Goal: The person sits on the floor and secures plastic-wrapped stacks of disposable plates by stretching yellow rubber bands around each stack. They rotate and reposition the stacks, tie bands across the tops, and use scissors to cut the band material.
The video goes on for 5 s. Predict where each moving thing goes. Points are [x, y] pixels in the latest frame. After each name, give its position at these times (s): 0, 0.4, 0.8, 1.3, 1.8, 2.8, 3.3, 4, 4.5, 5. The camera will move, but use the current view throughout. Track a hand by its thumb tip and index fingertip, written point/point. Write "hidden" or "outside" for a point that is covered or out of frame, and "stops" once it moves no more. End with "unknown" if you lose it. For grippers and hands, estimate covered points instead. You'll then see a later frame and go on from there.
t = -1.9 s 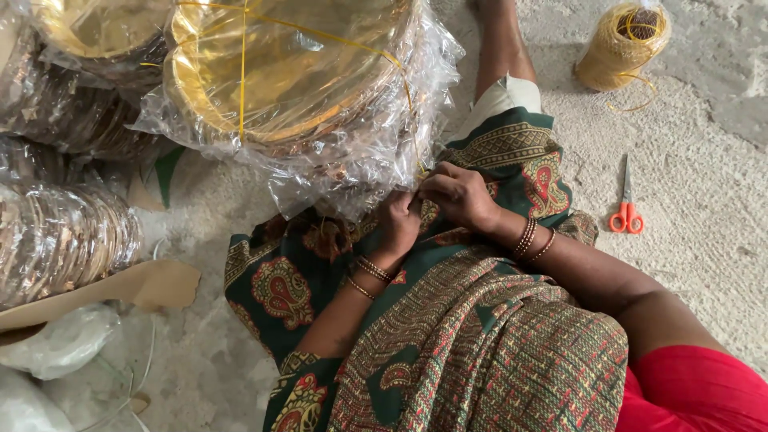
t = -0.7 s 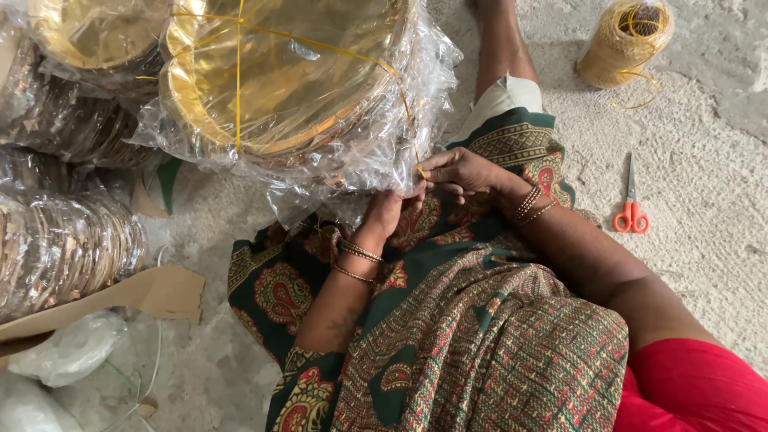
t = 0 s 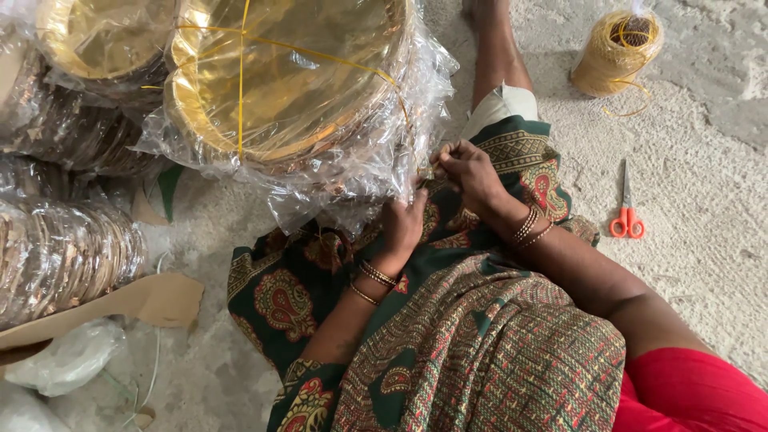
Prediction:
plastic-wrapped stack of gold plates: [300, 102] [300, 102] [300, 102] [300, 102] [300, 102] [346, 87] [399, 54] [375, 40] stops
length of yellow string: [424, 174] [425, 172] [418, 177] [425, 181] [430, 129] [449, 173] [415, 184] [433, 126] [409, 138] [358, 130]
left hand: [425, 190]/[423, 181] [419, 199]/[423, 196] [416, 206]/[420, 202] [425, 206]/[427, 199] [422, 204]/[422, 197] [450, 198]/[452, 185] [459, 189]/[466, 179] [405, 178]/[409, 174] [380, 155]/[388, 158] [283, 160]/[298, 158]
right hand: [441, 156]/[441, 154] [428, 144]/[433, 140] [424, 134]/[427, 138] [423, 171]/[423, 167] [452, 109]/[460, 85] outside outside [456, 108]/[456, 97] [431, 146]/[415, 130] [451, 132]/[444, 113]

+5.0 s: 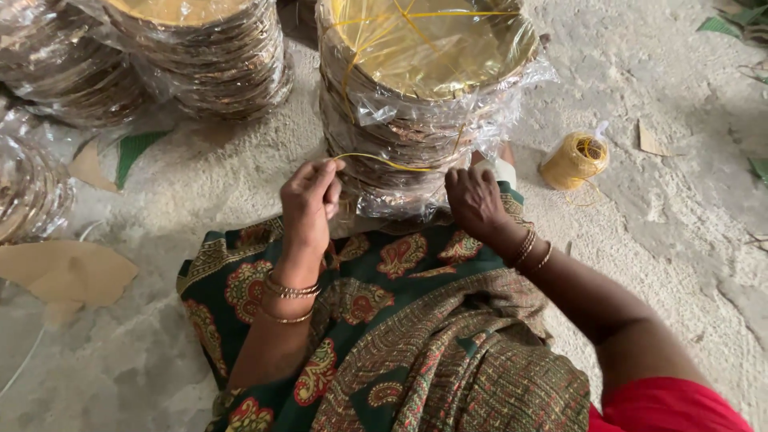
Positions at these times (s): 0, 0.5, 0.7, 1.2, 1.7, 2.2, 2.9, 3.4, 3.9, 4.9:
plastic-wrapped stack of gold plates: [422, 102] [422, 102] [422, 102] [422, 102] [422, 80] [410, 92] [401, 88] stops
length of yellow string: [390, 163] [487, 244] [596, 321] [466, 276] [509, 160] [522, 29] [469, 234] [420, 224] [382, 188] [317, 189]
left hand: [332, 164]/[342, 167] [445, 232]/[447, 199] [487, 276]/[495, 274] [473, 242]/[477, 235] [416, 115]/[384, 67] [478, 165]/[462, 116] [466, 257]/[474, 223] [369, 231]/[386, 225] [336, 185]/[355, 181] [179, 172]/[187, 163]
right hand: [454, 192]/[453, 175] [556, 338]/[555, 334] [707, 409]/[721, 402] [442, 250]/[432, 228] [571, 116]/[557, 130] [540, 3]/[537, 4] [468, 296]/[458, 280] [428, 172]/[423, 155] [413, 199]/[403, 187] [423, 204]/[413, 192]

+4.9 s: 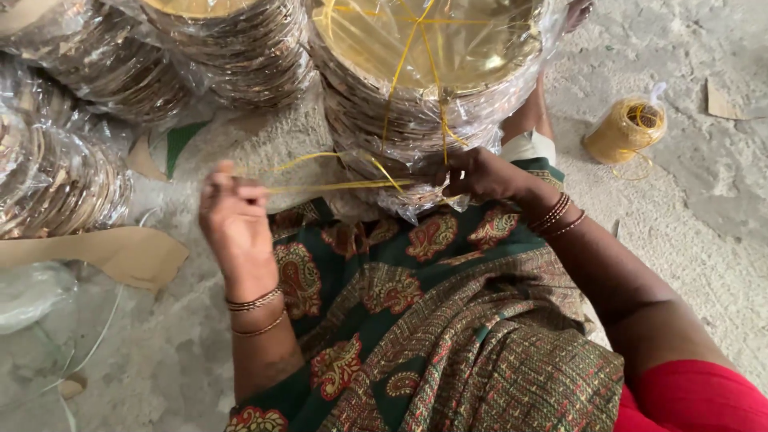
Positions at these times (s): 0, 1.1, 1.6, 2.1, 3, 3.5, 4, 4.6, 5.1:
length of yellow string: [342, 185] [409, 190] [513, 193] [514, 206] [585, 101] [452, 132] [449, 142] [443, 147] [462, 128]
left hand: [214, 175]/[221, 166] [276, 166]/[249, 146] [477, 157]/[457, 132] [455, 128]/[454, 132] [463, 150]/[452, 143] [463, 154]/[454, 142] [465, 164]/[457, 149] [447, 161]/[447, 159] [487, 160]/[486, 151]
right hand: [449, 196]/[438, 183] [524, 184]/[510, 173] [583, 231]/[565, 239] [560, 249]/[544, 252] [721, 97]/[689, 92] [464, 137]/[465, 132] [472, 139]/[460, 116] [450, 141]/[453, 135] [499, 128]/[483, 105]

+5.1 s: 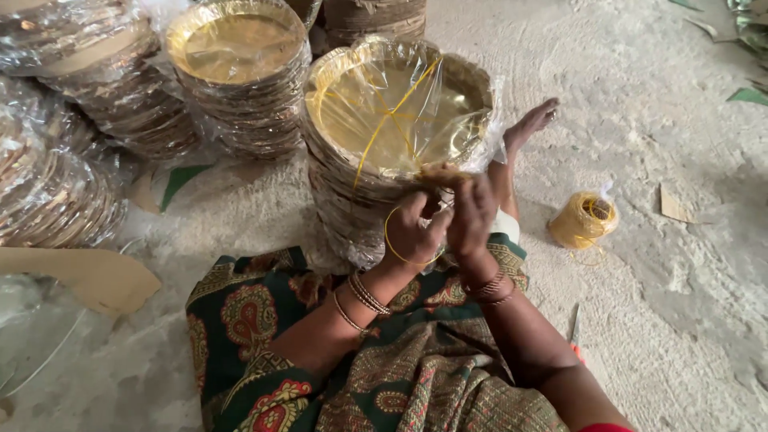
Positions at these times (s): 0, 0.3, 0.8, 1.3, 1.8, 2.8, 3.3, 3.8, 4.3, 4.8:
plastic-wrapped stack of gold plates: [398, 138] [398, 138] [398, 138] [398, 138] [398, 138] [411, 134] [417, 144] [368, 169] [380, 134] [380, 134]
length of yellow string: [430, 186] [523, 192] [509, 245] [570, 330] [497, 320] [501, 253] [539, 191] [457, 122] [500, 213] [444, 274]
left hand: [450, 216]/[449, 209] [441, 213]/[435, 195] [436, 272]/[450, 254] [494, 282]/[488, 284] [500, 337]/[489, 330] [433, 180]/[415, 150] [434, 194]/[409, 165] [502, 200]/[472, 163] [458, 224]/[465, 202] [440, 290]/[450, 271]
right hand: [461, 190]/[450, 169] [675, 189]/[642, 190] [647, 291]/[640, 285] unknown

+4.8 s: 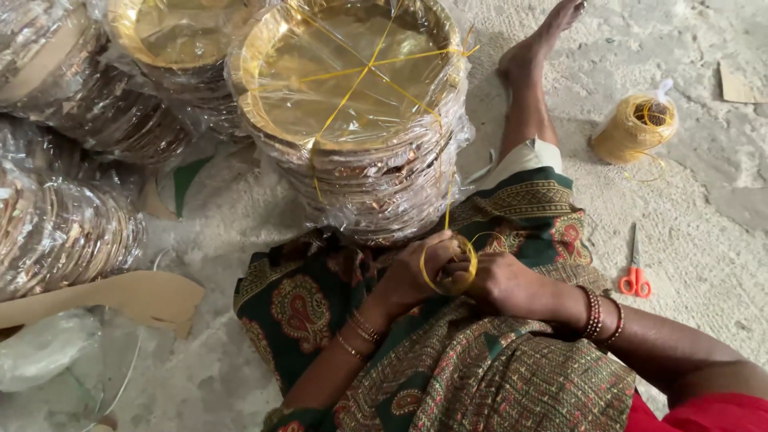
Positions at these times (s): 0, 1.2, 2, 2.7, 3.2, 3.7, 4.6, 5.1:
plastic-wrapped stack of gold plates: [354, 108] [354, 108] [354, 108] [344, 84] [351, 121] [323, 113] [311, 184] [311, 184]
length of yellow string: [449, 252] [350, 239] [421, 215] [490, 165] [502, 144] [513, 127] [341, 316] [311, 302]
left hand: [448, 269]/[454, 249] [279, 222]/[296, 208] [329, 257]/[328, 240] [344, 157]/[306, 120] [375, 218]/[336, 193] [389, 205]/[348, 181] [324, 313]/[343, 303] [307, 294]/[322, 281]
right hand: [464, 311]/[460, 287] [433, 212]/[424, 205] [530, 206]/[518, 203] [583, 114]/[574, 134] unknown

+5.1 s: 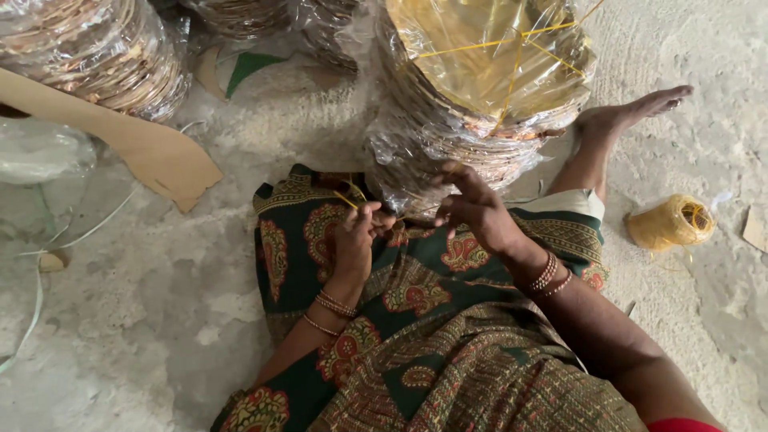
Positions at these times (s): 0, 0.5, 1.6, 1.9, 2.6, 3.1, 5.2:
plastic-wrapped stack of gold plates: [474, 90] [474, 90] [474, 90] [474, 90] [474, 90] [474, 90] [507, 74]
length of yellow string: [372, 212] [390, 185] [395, 165] [392, 140] [376, 170] [464, 239] hidden
left hand: [366, 206]/[378, 204] [356, 166]/[371, 162] [364, 134]/[379, 130] [395, 137]/[412, 131] [294, 120]/[306, 118] [341, 130]/[340, 122] [528, 200]/[512, 169]
right hand: [448, 205]/[441, 171] [445, 214]/[443, 197] [454, 236]/[452, 196] [438, 229]/[441, 191] [457, 216]/[440, 197] [488, 291]/[483, 279] unknown

